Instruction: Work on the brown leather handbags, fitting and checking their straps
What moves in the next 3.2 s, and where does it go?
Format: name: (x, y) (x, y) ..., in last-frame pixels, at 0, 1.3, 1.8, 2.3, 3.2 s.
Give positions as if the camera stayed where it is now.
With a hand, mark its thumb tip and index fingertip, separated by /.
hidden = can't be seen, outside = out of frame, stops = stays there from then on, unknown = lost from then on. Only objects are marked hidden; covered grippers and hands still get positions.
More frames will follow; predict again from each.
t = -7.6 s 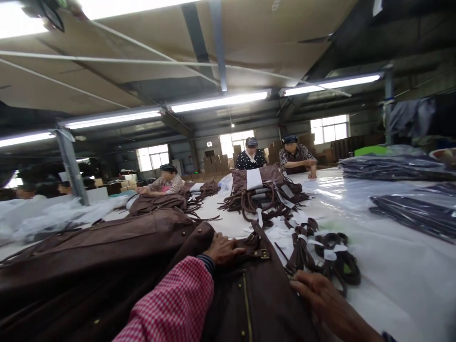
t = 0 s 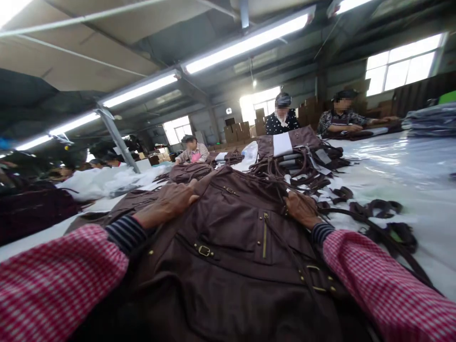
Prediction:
brown leather handbag: (228, 252) (242, 237) (240, 214) (233, 235) (261, 226)
left hand: (199, 194)/(195, 190) (288, 235)/(306, 231) (238, 206)/(246, 196) unknown

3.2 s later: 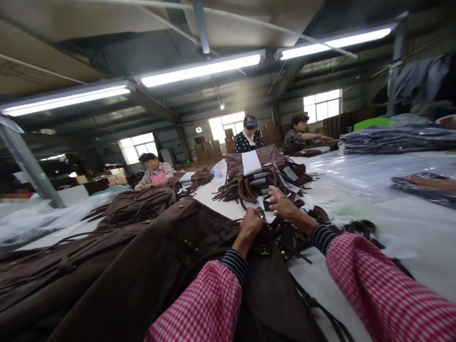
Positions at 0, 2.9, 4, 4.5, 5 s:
brown leather handbag: (239, 271) (235, 337) (225, 337) (223, 326) (227, 311)
left hand: (265, 223)/(260, 216) outside (240, 307)/(228, 311) (245, 302)/(239, 288) (246, 289)/(234, 278)

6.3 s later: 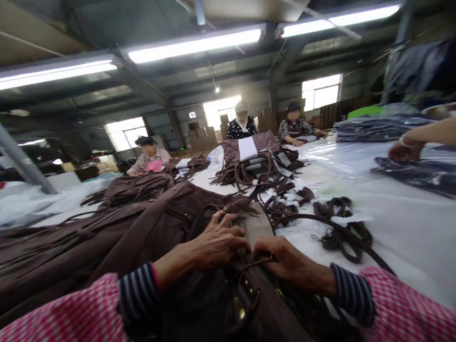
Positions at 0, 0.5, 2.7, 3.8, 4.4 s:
brown leather handbag: (224, 280) (228, 257) hidden (219, 285) (219, 285)
right hand: (263, 262)/(258, 266) (350, 207)/(343, 212) (357, 217)/(364, 223) (250, 239)/(240, 239) (249, 246)/(244, 244)

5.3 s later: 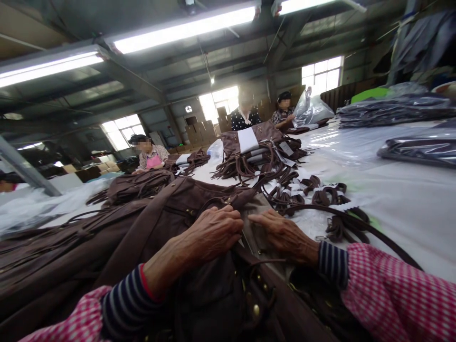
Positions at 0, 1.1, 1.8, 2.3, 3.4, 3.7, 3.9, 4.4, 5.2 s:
brown leather handbag: (228, 280) (235, 268) (236, 257) (239, 263) (242, 267) stops
left hand: (242, 234)/(235, 239) (243, 212)/(241, 213) (247, 210)/(246, 210) (254, 208)/(251, 209) (255, 209)/(252, 209) (254, 209)/(251, 209) (255, 209)/(252, 210) (253, 209)/(251, 209) (249, 210)/(249, 214)
right hand: (265, 233)/(250, 224) (255, 212)/(251, 214) (266, 207)/(260, 203) (358, 249)/(362, 255) (428, 305)/(428, 302) (439, 308)/(428, 306) (441, 316)/(421, 308) (354, 253)/(358, 261) (267, 222)/(275, 227)

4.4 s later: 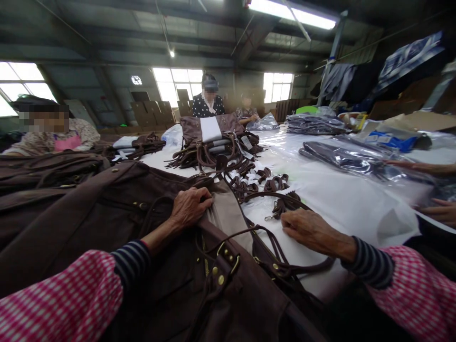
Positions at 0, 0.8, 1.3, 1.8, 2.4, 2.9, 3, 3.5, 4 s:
brown leather handbag: (199, 261) (195, 262) (193, 251) (193, 236) (191, 246) (197, 250) (195, 248) (203, 245) (204, 252)
coiled brown strap with white band: (286, 204) (286, 204) (286, 204) (286, 204) (286, 204) (286, 204) (286, 204) (283, 183) (288, 220)
right hand: (288, 227)/(290, 233) (223, 210)/(230, 214) (222, 210)/(226, 212) (220, 209)/(222, 212) (270, 178)/(269, 180) (275, 182)/(275, 185) (276, 179)/(276, 182) (295, 126)/(297, 132) (290, 194)/(291, 198)

